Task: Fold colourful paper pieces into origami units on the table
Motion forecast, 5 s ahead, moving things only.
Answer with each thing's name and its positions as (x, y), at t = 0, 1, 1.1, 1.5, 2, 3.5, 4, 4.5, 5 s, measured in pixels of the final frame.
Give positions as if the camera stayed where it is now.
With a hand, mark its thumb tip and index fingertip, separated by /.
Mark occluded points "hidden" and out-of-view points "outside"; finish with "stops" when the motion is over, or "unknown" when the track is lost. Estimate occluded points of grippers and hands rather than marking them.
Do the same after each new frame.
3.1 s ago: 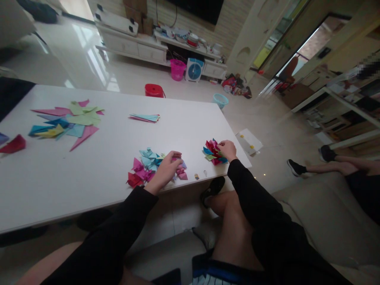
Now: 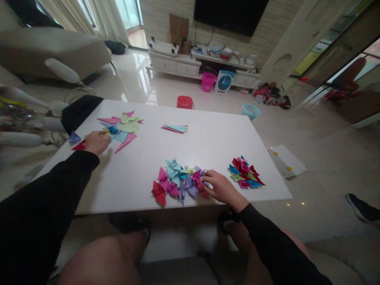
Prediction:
yellow origami unit: hidden (220, 182) (218, 180) (219, 181) (216, 180) (241, 169) stops
red origami unit: (80, 146) (80, 146) (80, 146) (80, 146) (80, 146) (80, 146) (80, 146) (80, 146) (95, 143)
right hand: (203, 184)/(203, 186) (226, 180)/(224, 177) (222, 181)/(220, 178) (217, 182)/(215, 182) (215, 182)/(214, 183) (243, 168)/(243, 169) (220, 172)/(219, 170) (212, 177)/(211, 178) (211, 177)/(210, 179)

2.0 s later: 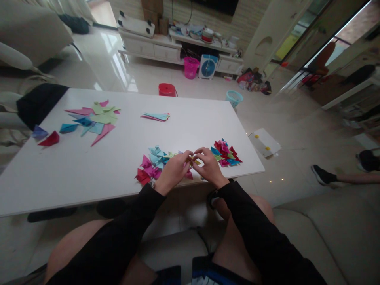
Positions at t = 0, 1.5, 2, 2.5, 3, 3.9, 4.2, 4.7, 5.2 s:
yellow origami unit: (193, 158) (221, 150) stops
red origami unit: (50, 139) (50, 139) (50, 139) (50, 139) (66, 135) (192, 162) (191, 160) (190, 160) (187, 163)
left hand: (190, 162)/(194, 157) (185, 164)/(191, 159) (158, 152)/(160, 145) (65, 151)/(57, 148) (76, 144)/(69, 146) (188, 165)/(188, 167) (186, 165)/(187, 166) (186, 166)/(186, 164) (184, 163)/(184, 164)
right hand: (193, 161)/(193, 162) (222, 149)/(223, 150) (201, 153)/(200, 153) (193, 159)/(193, 160) (192, 159)/(191, 161) (197, 157)/(194, 158) (192, 161)/(191, 161) (189, 162)/(189, 163) (187, 163)/(187, 166)

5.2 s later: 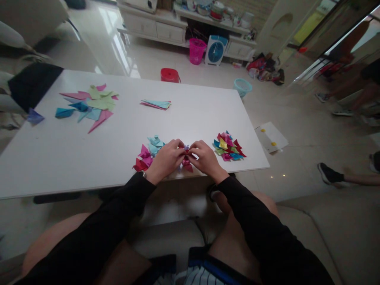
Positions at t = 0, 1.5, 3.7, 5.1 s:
red origami unit: (188, 155) (230, 142) (230, 142) hidden
light green paper pinwheel: (102, 99) (102, 99) (113, 118) (180, 135)
left hand: (184, 156)/(184, 156) (173, 149)/(178, 143) (111, 121)/(106, 112) (175, 124)/(171, 126)
right hand: (187, 156)/(187, 159) (202, 147)/(201, 145) (192, 160)/(191, 160) (200, 135)/(191, 144)

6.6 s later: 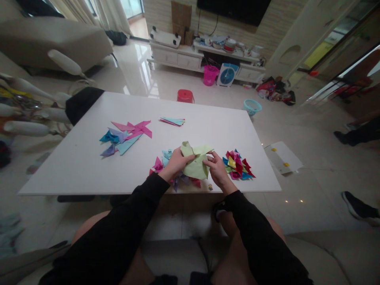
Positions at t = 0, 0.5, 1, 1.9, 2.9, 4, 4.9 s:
left hand: (198, 156)/(194, 151) (197, 157)/(191, 152) (197, 158)/(192, 153) (197, 160)/(194, 154) (196, 164)/(197, 156) stops
right hand: (202, 162)/(205, 154) (197, 162)/(207, 155) (198, 162)/(199, 163) (198, 165)/(197, 166) (199, 163)/(198, 163) (201, 163)/(198, 164) (201, 159)/(207, 157)

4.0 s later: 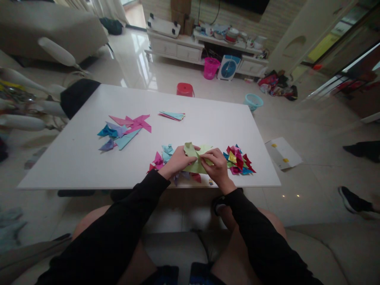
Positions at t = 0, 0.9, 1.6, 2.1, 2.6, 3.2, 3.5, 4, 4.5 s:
light green paper pinwheel: (198, 158) (200, 155) (198, 152) (198, 149) (200, 154) (200, 156) (199, 155) (203, 153) (204, 159)
left hand: (194, 159)/(199, 150) (195, 157)/(201, 149) (194, 154)/(197, 146) (193, 153)/(198, 146) (195, 156)/(201, 149) (195, 158)/(202, 151) (195, 156)/(199, 148) (194, 152)/(192, 140) (197, 152)/(194, 146)
right hand: (202, 157)/(199, 158) (202, 154)/(208, 152) (202, 154)/(207, 151) (205, 151)/(209, 149) (204, 152)/(207, 149) (203, 154)/(202, 154) (211, 150)/(214, 148) (206, 155)/(208, 155) (210, 149)/(208, 156)

